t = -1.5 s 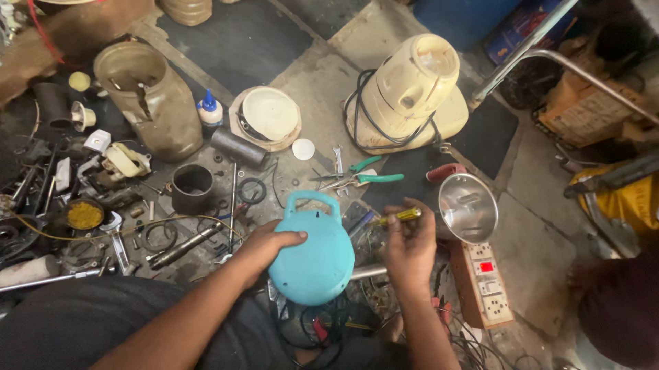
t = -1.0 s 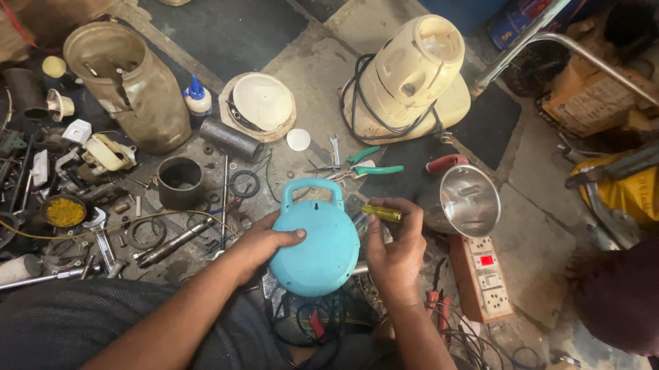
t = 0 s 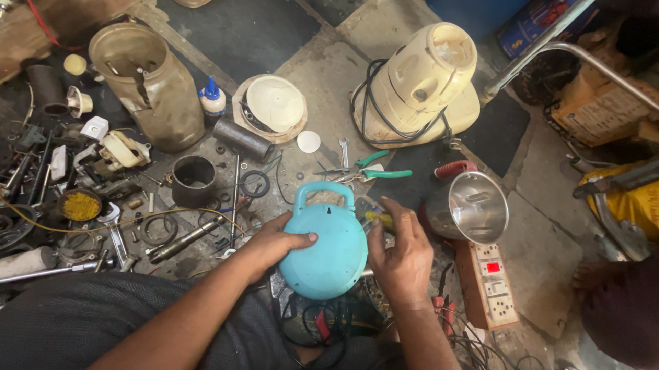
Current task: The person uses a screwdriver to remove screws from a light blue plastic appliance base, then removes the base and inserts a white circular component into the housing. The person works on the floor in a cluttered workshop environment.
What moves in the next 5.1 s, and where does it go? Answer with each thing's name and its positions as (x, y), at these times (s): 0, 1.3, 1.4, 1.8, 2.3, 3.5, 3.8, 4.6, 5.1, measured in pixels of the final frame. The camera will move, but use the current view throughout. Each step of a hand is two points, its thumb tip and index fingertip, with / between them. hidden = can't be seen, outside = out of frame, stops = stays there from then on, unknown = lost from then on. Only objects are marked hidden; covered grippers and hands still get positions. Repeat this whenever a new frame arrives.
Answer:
left hand: (314, 237)/(310, 218) (315, 230)/(307, 203) (318, 231)/(309, 197) (326, 236)/(318, 198) (327, 237)/(322, 198) (330, 246)/(328, 203) (331, 246)/(328, 202) (327, 243)/(322, 202) (324, 219)/(315, 197)
right hand: (378, 219)/(386, 198) (382, 227)/(384, 213) (382, 224)/(385, 219) (376, 230)/(383, 221) (374, 235)/(376, 226) (386, 239)/(387, 236) (396, 233)/(384, 240) (381, 237)/(380, 237) (388, 213)/(381, 215)

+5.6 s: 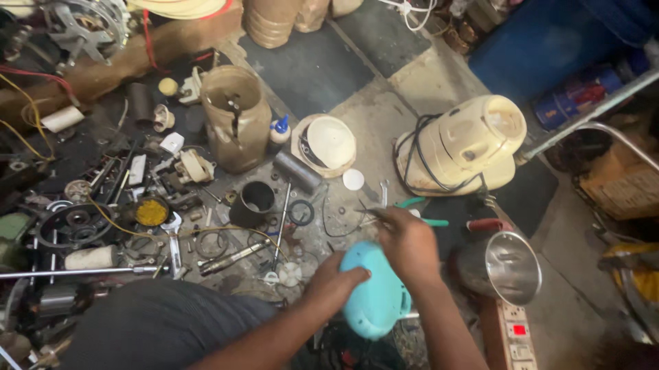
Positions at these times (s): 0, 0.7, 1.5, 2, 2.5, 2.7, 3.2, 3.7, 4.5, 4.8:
left hand: (365, 273)/(359, 261) (378, 284)/(369, 255) (374, 274)/(372, 253) (374, 275)/(372, 249) (363, 261)/(359, 239) (358, 248)/(352, 230) (364, 256)/(361, 231) (372, 259)/(368, 229) stops
right hand: (380, 227)/(382, 213) (347, 206)/(350, 195) (376, 260)/(383, 257) (373, 264)/(382, 257) (386, 261)/(388, 239) (401, 264)/(401, 244) (386, 273)/(387, 254) (391, 271)/(392, 265) (388, 272)/(382, 275) (389, 274)/(386, 272)

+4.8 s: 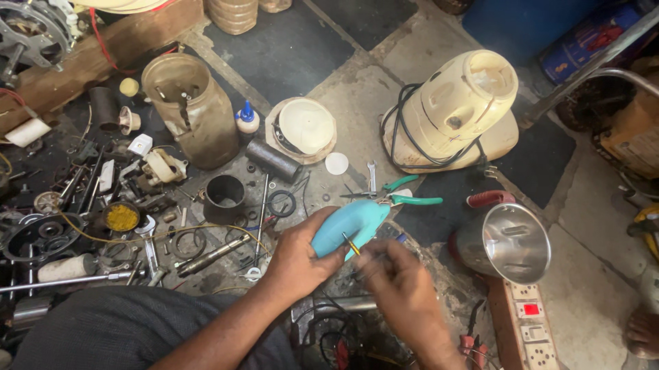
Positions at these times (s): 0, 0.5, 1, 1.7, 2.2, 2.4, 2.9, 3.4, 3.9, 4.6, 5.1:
left hand: (346, 248)/(344, 214) (346, 246)/(344, 212) (345, 246)/(344, 211) (346, 248)/(348, 211) (346, 250)/(346, 211) (345, 252)/(346, 214) (324, 231)/(329, 209) (345, 263)/(336, 254) (344, 275)/(332, 263) (354, 261)/(352, 234) (357, 265)/(356, 235)
right hand: (366, 260)/(365, 258) (357, 263)/(362, 258) (359, 261)/(361, 255) (368, 261)/(359, 261) (365, 257)/(358, 264) (362, 264)/(362, 261) (415, 225)/(409, 229) (377, 211)/(382, 197) (323, 189)/(329, 185) (375, 237)/(378, 228) (370, 236)/(375, 232)

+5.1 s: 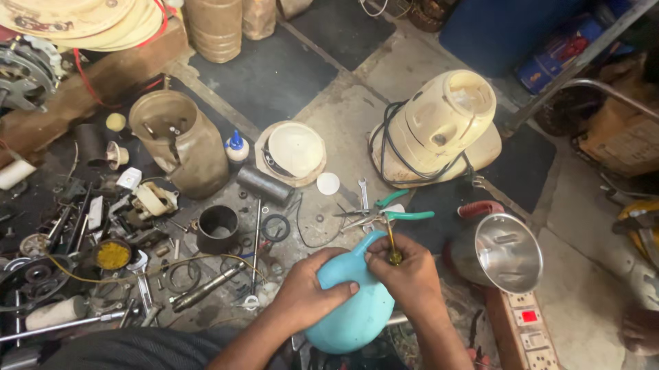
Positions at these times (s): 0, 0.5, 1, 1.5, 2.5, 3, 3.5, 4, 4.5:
left hand: (355, 289)/(352, 258) (353, 289)/(349, 258) (352, 290)/(346, 260) (339, 273)/(334, 236) (339, 276)/(337, 239) (341, 279)/(338, 238) (343, 283)/(340, 239) stops
right hand: (367, 258)/(371, 253) (365, 258)/(372, 255) (364, 257)/(371, 254) (380, 279)/(382, 258) (375, 275)/(379, 262) (380, 276)/(380, 263) (373, 284)/(385, 268) (375, 289)/(384, 268) (384, 276)/(386, 273)

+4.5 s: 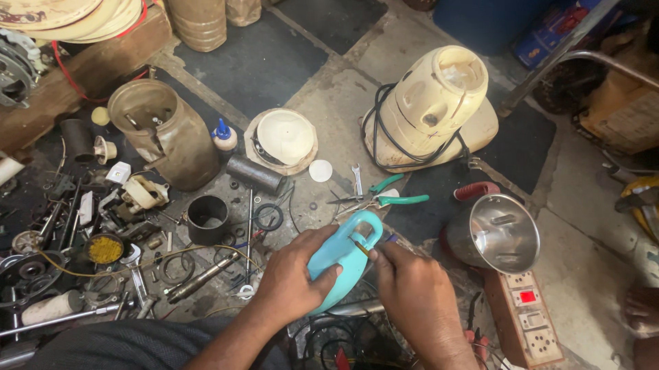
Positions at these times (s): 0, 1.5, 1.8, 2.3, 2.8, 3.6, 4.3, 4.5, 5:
left hand: (336, 270)/(334, 227) (340, 266)/(337, 221) (340, 267)/(340, 223) (339, 266)/(338, 224) (334, 265)/(336, 220) (294, 228)/(293, 203) (346, 287)/(344, 274) (343, 281)/(338, 263) (341, 268)/(332, 245)
right hand: (376, 258)/(379, 256) (369, 262)/(374, 253) (370, 253)/(371, 256) (366, 269)/(376, 254) (366, 255)/(362, 258) (378, 242)/(375, 221) (383, 219)/(383, 207) (315, 189)/(315, 174) (331, 177)/(336, 171)

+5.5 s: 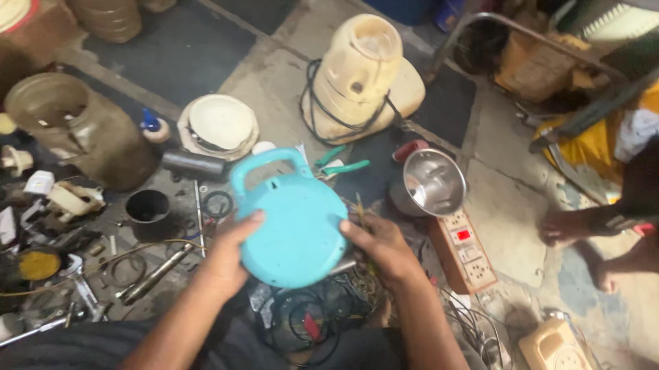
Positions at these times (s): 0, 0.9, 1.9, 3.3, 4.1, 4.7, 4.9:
left hand: (260, 215)/(271, 202) (252, 222)/(264, 206) (263, 223)/(278, 206) (275, 216)/(266, 194) (287, 224)/(271, 189) (298, 242)/(286, 204) (299, 242)/(285, 203)
right hand: (344, 230)/(341, 229) (335, 228)/(333, 223) (344, 208)/(332, 209) (310, 235)/(306, 214) (313, 244)/(308, 219) (327, 250)/(333, 236) (321, 251)/(327, 239)

